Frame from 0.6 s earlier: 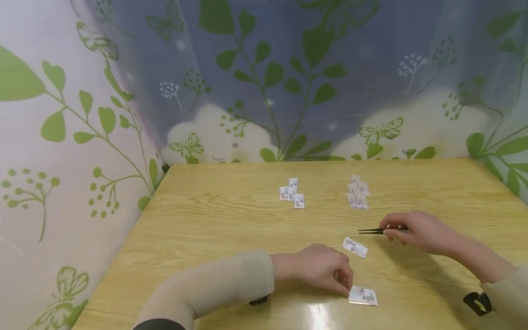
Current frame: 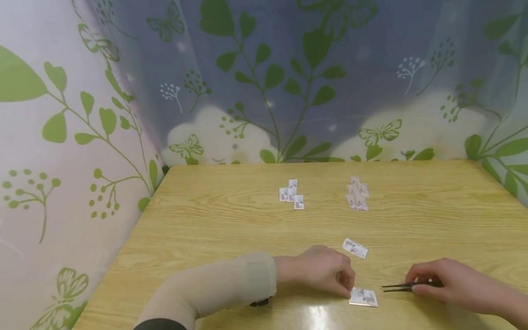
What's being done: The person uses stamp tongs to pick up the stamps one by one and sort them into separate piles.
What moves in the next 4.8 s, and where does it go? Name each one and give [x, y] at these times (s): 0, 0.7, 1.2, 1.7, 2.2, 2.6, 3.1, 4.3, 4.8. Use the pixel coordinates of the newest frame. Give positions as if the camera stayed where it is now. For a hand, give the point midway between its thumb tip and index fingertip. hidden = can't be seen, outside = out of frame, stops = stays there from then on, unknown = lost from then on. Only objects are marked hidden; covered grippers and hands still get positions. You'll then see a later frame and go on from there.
black stamp tongs: [406, 287] [390, 289] [380, 283] [371, 273] [337, 244] [335, 246] [331, 257] [330, 241] [327, 200]
white printed stamp: [363, 297] [363, 297] [362, 297] [352, 284] [321, 250] [319, 251] [313, 258] [313, 252] [307, 208]
left hand: [344, 289] [344, 289] [343, 289] [328, 272] [307, 253] [304, 251] [305, 251] [302, 247] [285, 227]
right hand: [402, 281] [385, 284] [379, 277] [372, 266] [340, 241] [336, 242] [333, 252] [331, 236] [328, 199]

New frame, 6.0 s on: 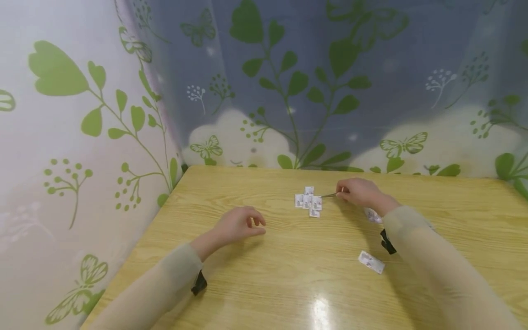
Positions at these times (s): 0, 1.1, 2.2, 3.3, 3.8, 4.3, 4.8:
black stamp tongs: [332, 194] [408, 249] [404, 268] [397, 267] [397, 265] [400, 266] [397, 257]
left hand: [266, 225] [352, 245] [360, 252] stops
right hand: [333, 194] [405, 247] [401, 264] [395, 263] [395, 262] [397, 262] [395, 256]

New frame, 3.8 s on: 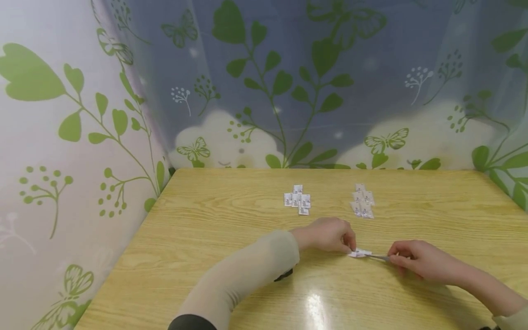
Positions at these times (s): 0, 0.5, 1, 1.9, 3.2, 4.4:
black stamp tongs: [383, 258] [386, 259] [382, 250] [370, 240] [378, 229] [332, 199]
white printed stamp: [361, 254] [361, 255] [361, 253] [356, 250] [354, 235] [313, 207]
left hand: [347, 248] [347, 248] [346, 249] [346, 246] [342, 238] [262, 217]
right hand: [381, 255] [383, 255] [380, 249] [366, 238] [377, 227] [332, 198]

